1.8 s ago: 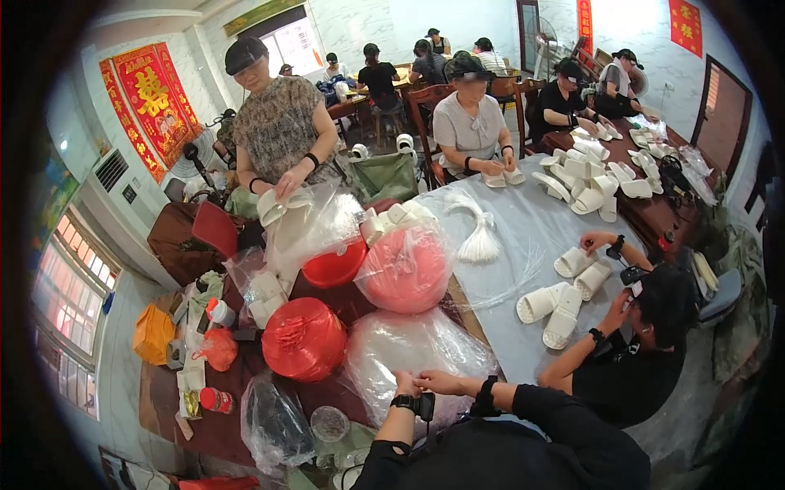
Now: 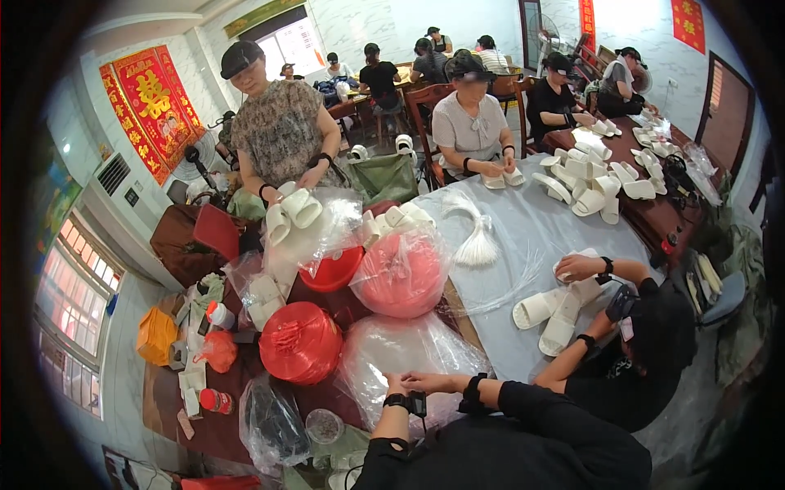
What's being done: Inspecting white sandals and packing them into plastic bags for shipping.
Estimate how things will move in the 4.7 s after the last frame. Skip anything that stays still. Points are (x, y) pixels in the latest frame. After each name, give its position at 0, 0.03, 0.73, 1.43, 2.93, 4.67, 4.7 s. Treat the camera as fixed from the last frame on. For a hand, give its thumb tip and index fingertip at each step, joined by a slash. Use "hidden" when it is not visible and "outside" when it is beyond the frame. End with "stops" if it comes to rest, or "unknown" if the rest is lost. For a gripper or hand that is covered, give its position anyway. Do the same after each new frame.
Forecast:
pair of white sandals: (551, 315) (551, 315) (551, 315) (538, 304) (471, 337) (440, 356) (441, 353)
left hand: (382, 370)/(412, 372) (382, 369)/(413, 372) (383, 370)/(396, 377) (409, 405)/(403, 389) (394, 404)/(397, 386) (427, 382)/(419, 365) (427, 384)/(418, 366)
right hand: (400, 381)/(398, 381) (399, 382)/(397, 381) (410, 386)/(409, 389) (537, 331)/(537, 330) (501, 328)/(496, 334) (423, 361)/(417, 367) (422, 361)/(415, 367)

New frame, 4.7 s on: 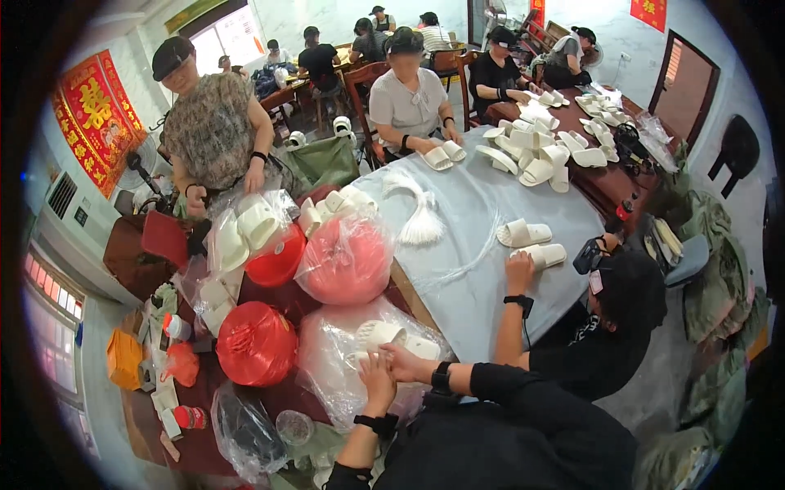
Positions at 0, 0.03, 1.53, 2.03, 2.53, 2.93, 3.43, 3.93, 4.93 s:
pair of white sandals: (395, 344) (394, 341) (343, 338) (346, 347) (315, 434) (343, 484) (355, 461) (361, 470) (357, 455)
clear plastic bag: (363, 355) (364, 352) (349, 356) (352, 355) (316, 429) (350, 475) (352, 453) (354, 460) (356, 453)
green woven sack: (313, 463) (313, 463) (313, 463) (313, 463) (313, 463) (313, 463) (350, 481) (344, 478) (335, 478)
left hand: (389, 367)/(379, 351) (389, 369)/(378, 351) (327, 377)/(331, 365) (290, 375)/(298, 369) (269, 458)/(278, 452) (373, 475)/(366, 466) outside outside outside
right hand: (383, 346)/(377, 353) (381, 346)/(375, 353) (373, 347)/(371, 324) (392, 315)/(382, 312) (364, 400)/(336, 371) (382, 437)/(352, 433) (367, 441)/(361, 440) (346, 457)/(350, 456) (418, 478)/(424, 464)

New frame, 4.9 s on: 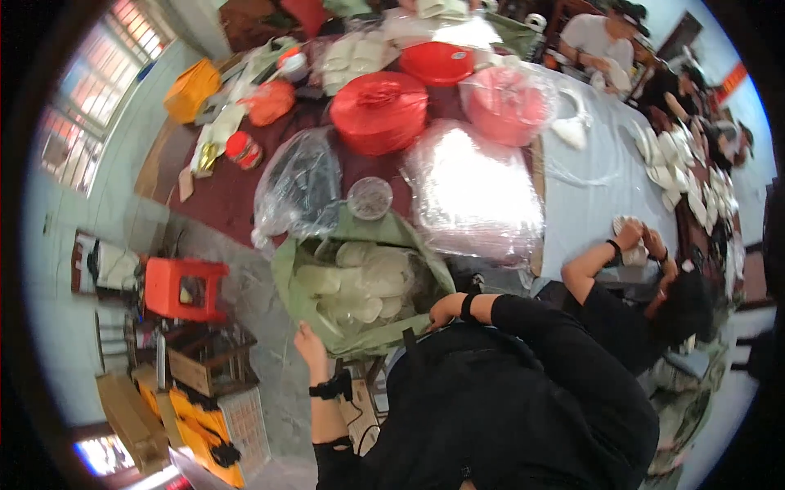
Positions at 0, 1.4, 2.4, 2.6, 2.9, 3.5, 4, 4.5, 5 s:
green woven sack: (358, 284) (414, 247) stops
left hand: (301, 324)/(311, 328) (398, 241)/(385, 243) (452, 233)/(461, 205) (447, 240)/(459, 208) (441, 239)/(450, 207) (454, 246)/(458, 214) (457, 246)/(465, 215) (452, 245)/(460, 216) (460, 243)/(467, 211)
right hand: (426, 333)/(436, 325) (485, 240)/(483, 240) (619, 225)/(626, 229) (617, 216)/(633, 217) (633, 192)/(654, 195) (611, 159)/(627, 163) (662, 175)/(659, 176) (578, 158)/(569, 145) (575, 164)/(569, 154)

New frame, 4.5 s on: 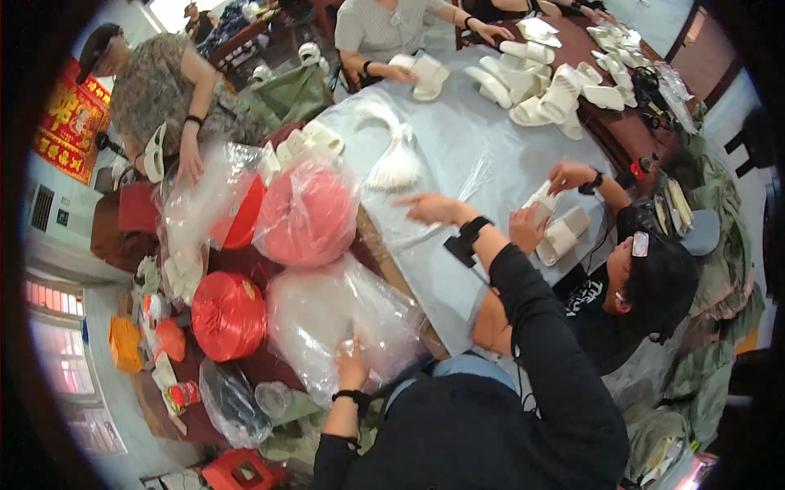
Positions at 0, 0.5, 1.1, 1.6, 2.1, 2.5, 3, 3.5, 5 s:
pair of white sandals: hidden hidden hidden (468, 134) (427, 226) (432, 217) (473, 162) (524, 152) (524, 152)
pair of white sandals: hidden hidden hidden (423, 174) (423, 174) (423, 174) (423, 174) (428, 158) (500, 80)
right hand: (406, 220)/(389, 207) (411, 222)/(402, 208) (431, 236)/(429, 231) (460, 235)/(463, 221) (454, 224)/(477, 204) (446, 230)/(472, 212) (493, 177)/(516, 180) (443, 184)/(437, 167) (489, 169)/(507, 153)

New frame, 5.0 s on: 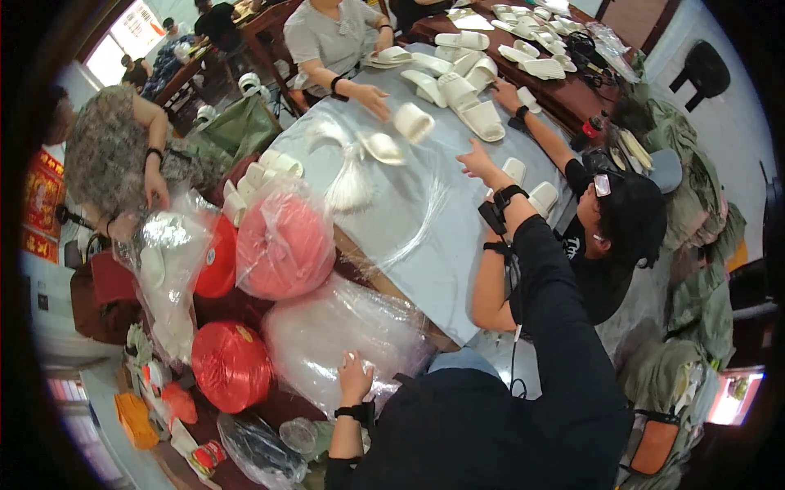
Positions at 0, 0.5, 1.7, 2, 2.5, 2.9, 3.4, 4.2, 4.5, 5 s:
pair of white sandals: (399, 135) (399, 165) (363, 218) (365, 232) stops
pair of white sandals: hidden hidden hidden hidden hidden (427, 134) (420, 163) (397, 163) (356, 226) (372, 248)
pair of white sandals: hidden hidden hidden hidden hidden hidden hidden hidden (515, 32) (414, 170)
right hand: (453, 159)/(468, 140) (420, 192)/(423, 172) (367, 242)/(370, 237) (436, 205)/(442, 195) (497, 166)/(500, 169) (460, 179)/(469, 176) (451, 183)/(465, 173) (426, 170)/(421, 176) (383, 223)/(381, 218) (388, 199)/(390, 177)

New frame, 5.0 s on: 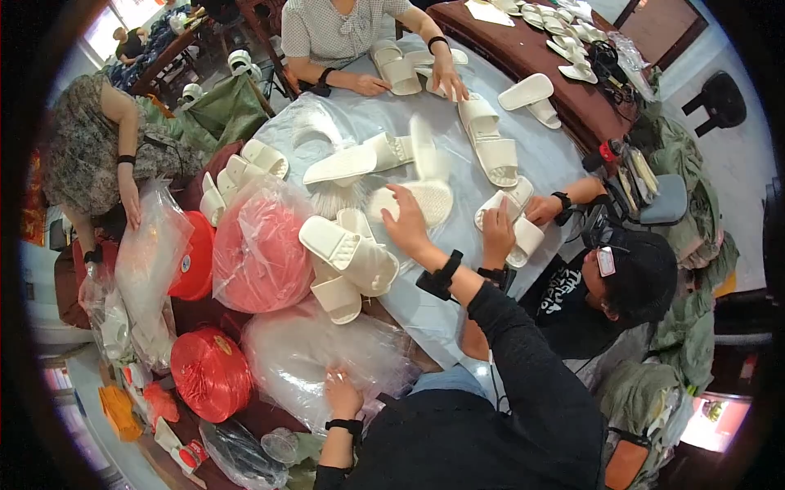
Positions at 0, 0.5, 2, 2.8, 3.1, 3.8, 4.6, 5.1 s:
pair of white sandals: (417, 184) (406, 208) (338, 364) (357, 346) (352, 335) (315, 393) (308, 384) (320, 392)
left hand: (362, 390)/(339, 368) (363, 389)/(342, 366) (383, 400)/(335, 370) (334, 384)/(304, 378) (336, 387)/(304, 379) (319, 377)/(309, 366) (341, 401)/(317, 389) (352, 415)/(344, 409)
right hand: (384, 214)/(388, 189) (404, 222)/(422, 201) (318, 359)/(313, 390) (340, 355)/(335, 360) (347, 340)/(340, 362) (344, 356)/(328, 375) (341, 349)/(343, 337) (335, 381)/(328, 366)

